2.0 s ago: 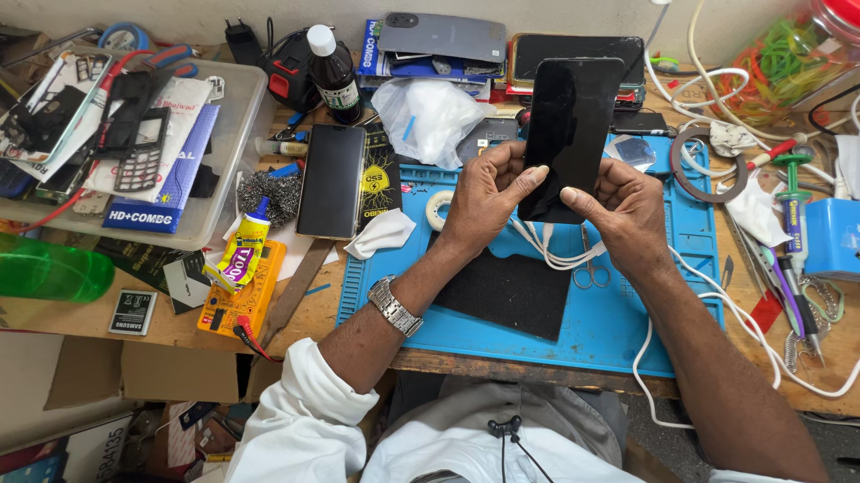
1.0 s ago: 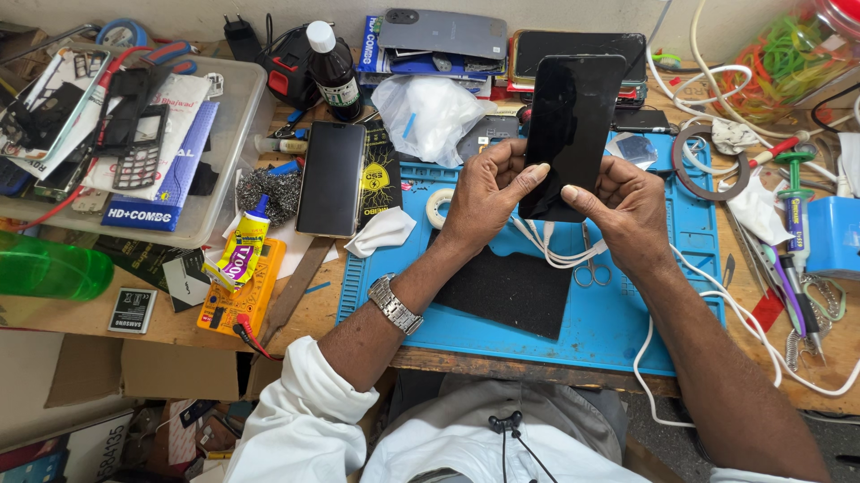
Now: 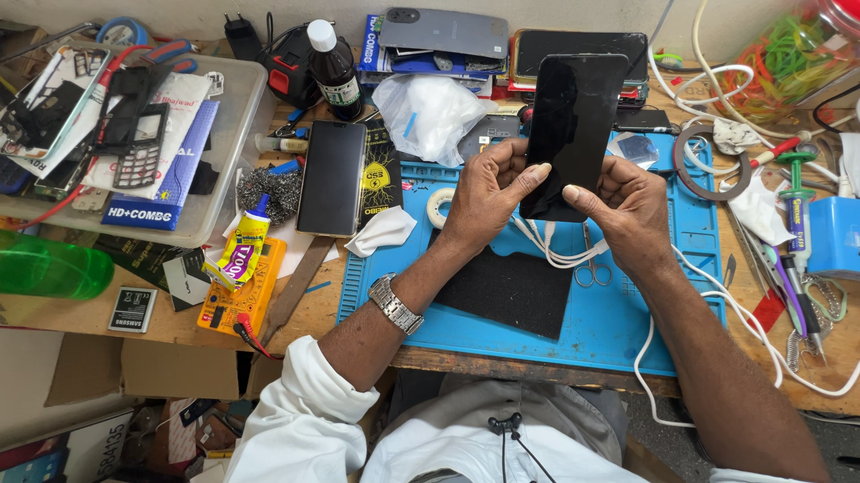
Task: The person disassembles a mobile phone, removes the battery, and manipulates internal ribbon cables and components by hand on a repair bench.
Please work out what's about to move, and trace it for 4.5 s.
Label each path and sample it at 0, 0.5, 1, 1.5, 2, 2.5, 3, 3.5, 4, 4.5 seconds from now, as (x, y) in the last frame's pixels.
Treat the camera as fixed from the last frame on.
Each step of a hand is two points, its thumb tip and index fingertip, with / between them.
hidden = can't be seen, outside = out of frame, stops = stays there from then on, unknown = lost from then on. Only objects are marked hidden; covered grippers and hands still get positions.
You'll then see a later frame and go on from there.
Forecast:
black smartphone with open back: (572, 137) (572, 136) (572, 136) (521, 156) (530, 137) (553, 131) (549, 154) (539, 163) stops
left hand: (544, 170)/(546, 156) (545, 170)/(546, 157) (543, 170)/(543, 157) (469, 136)/(557, 144) (506, 155)/(550, 125) (549, 169)/(555, 100) (530, 164)/(562, 118) (494, 143)/(565, 145) (501, 148)/(563, 147) (491, 146)/(561, 161)
right hand: (568, 193)/(571, 171) (568, 194)/(571, 171) (569, 194)/(571, 171) (541, 203)/(547, 175) (524, 229)/(551, 159) (538, 234)/(559, 158) (574, 203)/(603, 130) (590, 103)/(551, 18) (589, 102)/(552, 19) (553, 128)/(525, 74)

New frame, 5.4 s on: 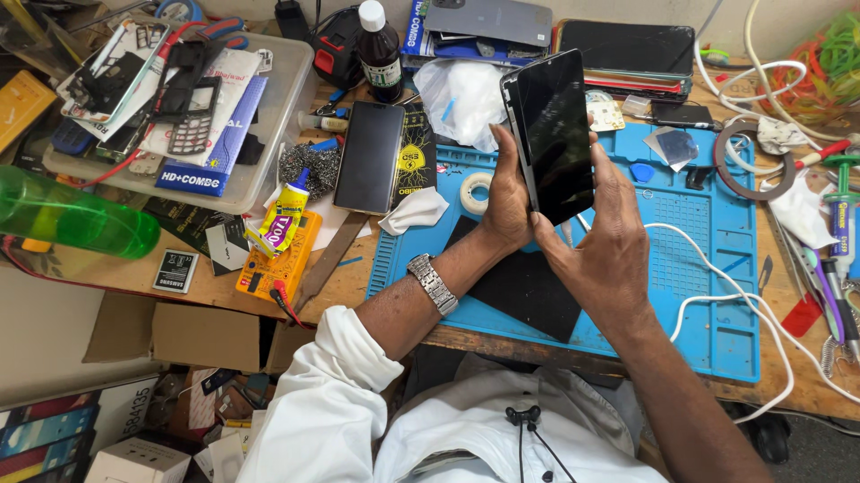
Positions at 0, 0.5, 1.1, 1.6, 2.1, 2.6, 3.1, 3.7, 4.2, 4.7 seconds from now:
black smartphone with open back: (551, 140) (551, 140) (561, 132) (564, 132) (553, 138) (542, 139) (546, 139) (543, 139) (526, 140) (473, 118)
white multi-head charging cable: (664, 227) (664, 227) (664, 227) (664, 227) (664, 227) (664, 227) (664, 227) (664, 227) (579, 251) (593, 292)
left hand: (500, 131)/(579, 119) (498, 130)/(576, 120) (509, 132)/(584, 127) (510, 134)/(581, 131) (505, 127)/(586, 127) (495, 120)/(571, 123) (497, 122)/(577, 130) (494, 124)/(572, 120) (463, 123)/(546, 101) (418, 103)/(495, 78)
right hand: (535, 221)/(598, 143) (538, 221)/(604, 148) (543, 208)/(625, 140) (544, 208)/(626, 139) (535, 218)/(610, 151) (541, 226)/(622, 148) (527, 227)/(598, 146) (531, 224)/(600, 153) (570, 212)/(586, 200) (602, 224)/(594, 252)

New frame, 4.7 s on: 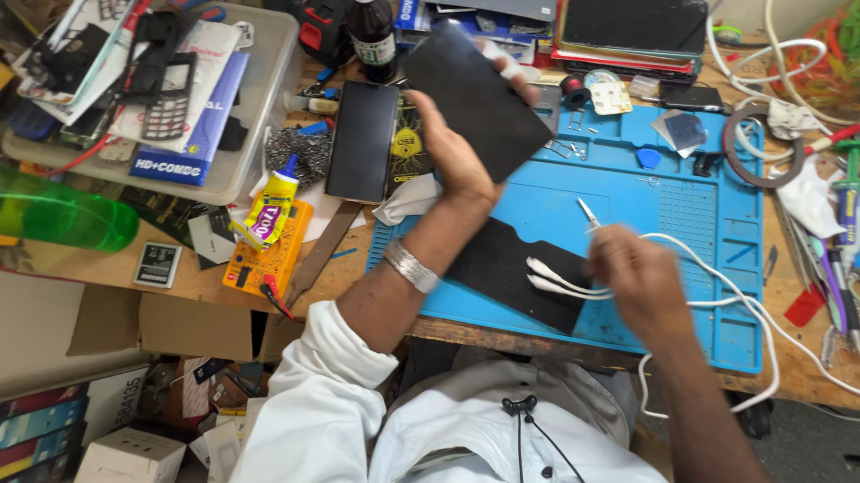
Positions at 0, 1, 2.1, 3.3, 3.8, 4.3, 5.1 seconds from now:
black smartphone with open back: (476, 102) (568, 141) (586, 148) (567, 129) (584, 144) (581, 150) (589, 150)
white phone battery with yellow edge: hidden (577, 165) (593, 173) (661, 168) (683, 229) stops
white multi-head charging cable: (599, 291) (613, 248) stops
left hand: (416, 85)/(501, 58) (524, 115)/(601, 107) (541, 123)/(617, 137) (512, 101)/(600, 96) (541, 117)/(614, 120) (551, 123)/(608, 129) (560, 119)/(612, 143)
right hand: (609, 218)/(598, 246) (614, 155)/(615, 126) (637, 138)/(642, 100) (711, 147)/(711, 149) (670, 157)/(679, 132) (583, 131)/(581, 91) (597, 134)/(601, 109)

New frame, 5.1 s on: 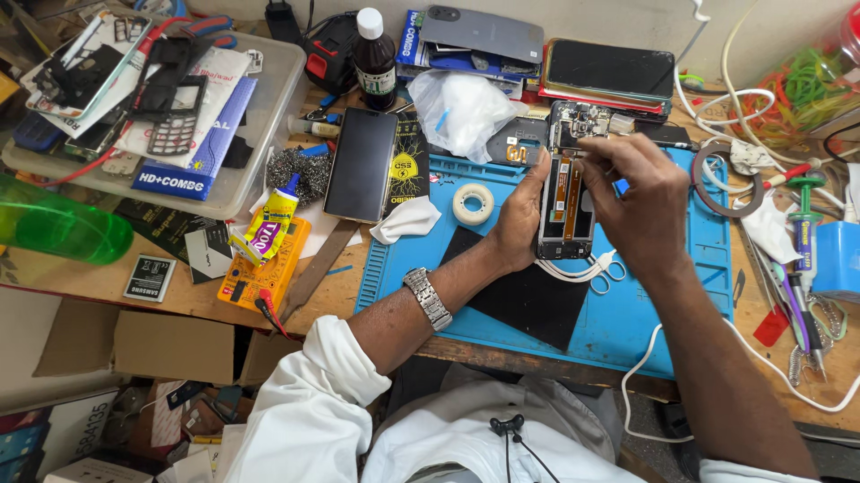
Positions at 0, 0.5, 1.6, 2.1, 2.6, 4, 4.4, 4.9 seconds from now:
left hand: (543, 151)/(590, 174) (539, 156)/(586, 162) (546, 159)/(591, 164) (542, 156)/(588, 167) (541, 155)/(590, 167) (536, 147)/(591, 163) (539, 159)/(592, 156) (534, 154)/(589, 155)
right hand: (577, 166)/(580, 144) (575, 182)/(569, 152) (577, 181)/(572, 157) (580, 185)/(571, 152) (586, 186)/(567, 152) (596, 179)/(597, 156) (566, 186)/(584, 163) (573, 187)/(595, 156)

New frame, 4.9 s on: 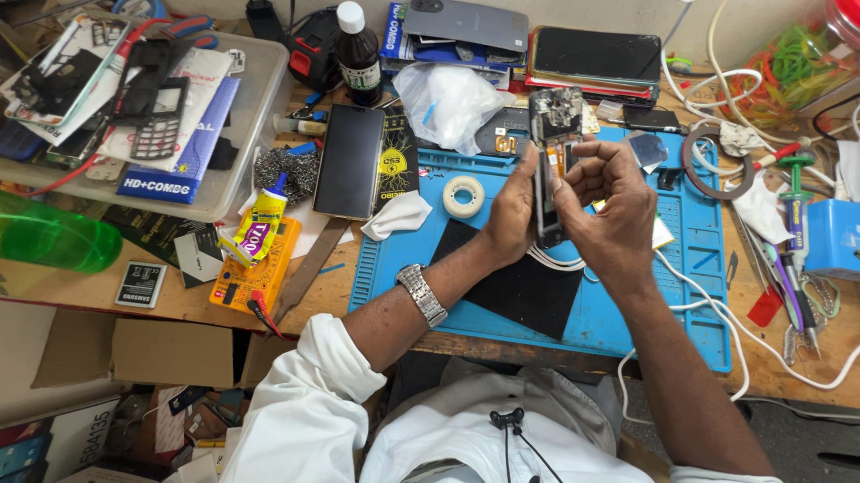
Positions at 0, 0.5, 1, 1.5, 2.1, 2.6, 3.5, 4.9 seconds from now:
black smartphone with open back: (555, 164) (538, 162) (533, 153) (544, 154) (554, 160) (558, 161) (556, 167) (545, 157)
white phone battery with yellow edge: (660, 232) (632, 224) (571, 189) (560, 187) (563, 186) (566, 189) (570, 177) (594, 170)
left hand: (522, 148)/(578, 147) (496, 138)/(554, 121) (496, 140)/(563, 129) (498, 142)/(566, 133) (509, 148)/(569, 136) (515, 152)/(569, 141) (556, 148)/(558, 120) (509, 135)/(551, 128)
right hand: (562, 179)/(583, 147) (625, 232)/(659, 181) (597, 182)/(594, 153) (544, 216)/(567, 158) (546, 212)/(571, 142) (548, 218)/(572, 139) (561, 196)/(567, 151) (640, 173)/(646, 158)

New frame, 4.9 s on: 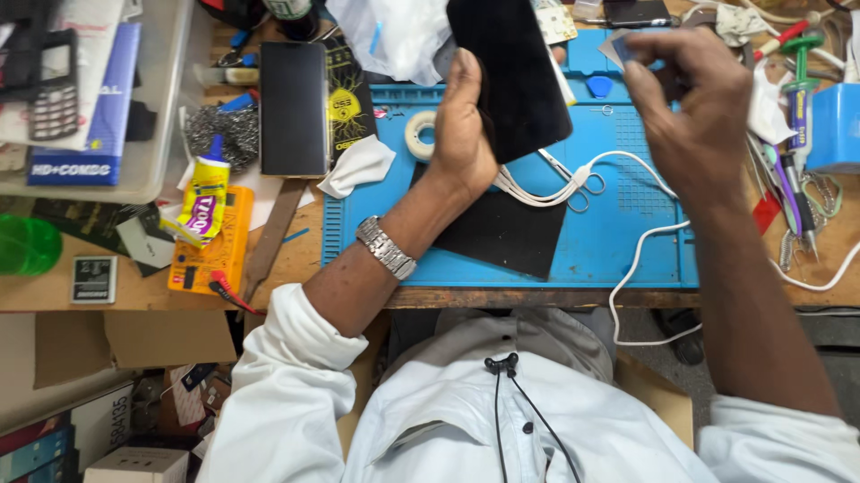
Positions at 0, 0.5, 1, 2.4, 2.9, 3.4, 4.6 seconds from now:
black smartphone with open back: (511, 74) (473, 54) (436, 25) (459, 28) (462, 23) (484, 38) (492, 45)
white phone battery with yellow edge: (564, 83) hidden hidden hidden hidden hidden (550, 45)
white multi-head charging cable: (579, 177) (542, 201) (550, 180) (566, 164) (564, 165) (578, 181) (565, 187)
left hand: (464, 51)/(515, 34) (400, 28)/outside (386, 20)/outside (426, 22)/outside (437, 20)/outside (458, 29)/(472, 2) (449, 28)/(483, 0)
right hand: (625, 79)/(632, 58) (515, 203)/(524, 183) (516, 143)/(517, 144) (526, 119)/(522, 119) (525, 113)/(521, 116) (535, 87)/(525, 76) (540, 80)/(534, 60)

